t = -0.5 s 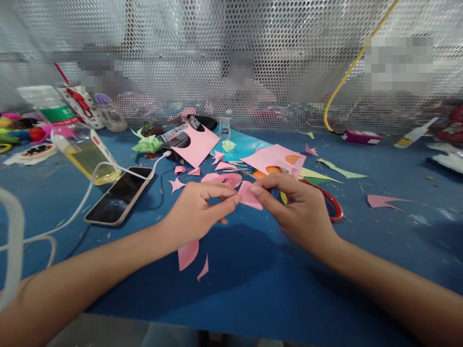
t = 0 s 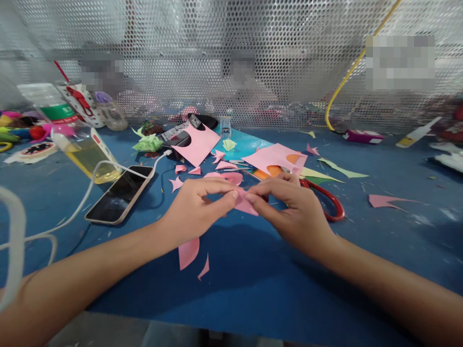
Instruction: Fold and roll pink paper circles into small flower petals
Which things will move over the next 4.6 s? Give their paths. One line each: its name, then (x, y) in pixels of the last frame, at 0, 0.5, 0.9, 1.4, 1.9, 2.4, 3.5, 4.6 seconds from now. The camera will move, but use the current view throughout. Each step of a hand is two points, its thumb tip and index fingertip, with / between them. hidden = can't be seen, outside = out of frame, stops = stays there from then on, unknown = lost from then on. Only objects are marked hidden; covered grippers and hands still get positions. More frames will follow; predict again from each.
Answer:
small pleated pink paper petal: (244, 200) (243, 203) (243, 203) (244, 203) (240, 205) (244, 202) (242, 203) (180, 173)
left hand: (239, 194)/(246, 196) (243, 195)/(243, 198) (244, 198)/(237, 201) (243, 200)/(249, 194) (247, 210)/(238, 201) (237, 199)/(245, 190) (241, 202)/(242, 204) (181, 170)/(187, 170)
right hand: (247, 197)/(249, 204) (246, 198)/(246, 203) (248, 199)/(248, 207) (250, 197)/(251, 207) (243, 204)/(244, 213) (247, 199)/(248, 205) (258, 189)/(249, 188) (254, 184)/(248, 184)

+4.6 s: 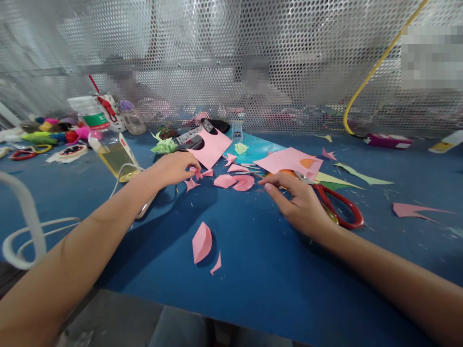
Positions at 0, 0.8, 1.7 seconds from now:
half-folded pink paper circle: (202, 243) (240, 212) (251, 193)
left hand: (196, 171)/(201, 171) (239, 210)/(233, 210) (250, 200)/(252, 196)
right hand: (267, 185)/(260, 186) (251, 210)/(245, 202) (251, 199)/(245, 192)

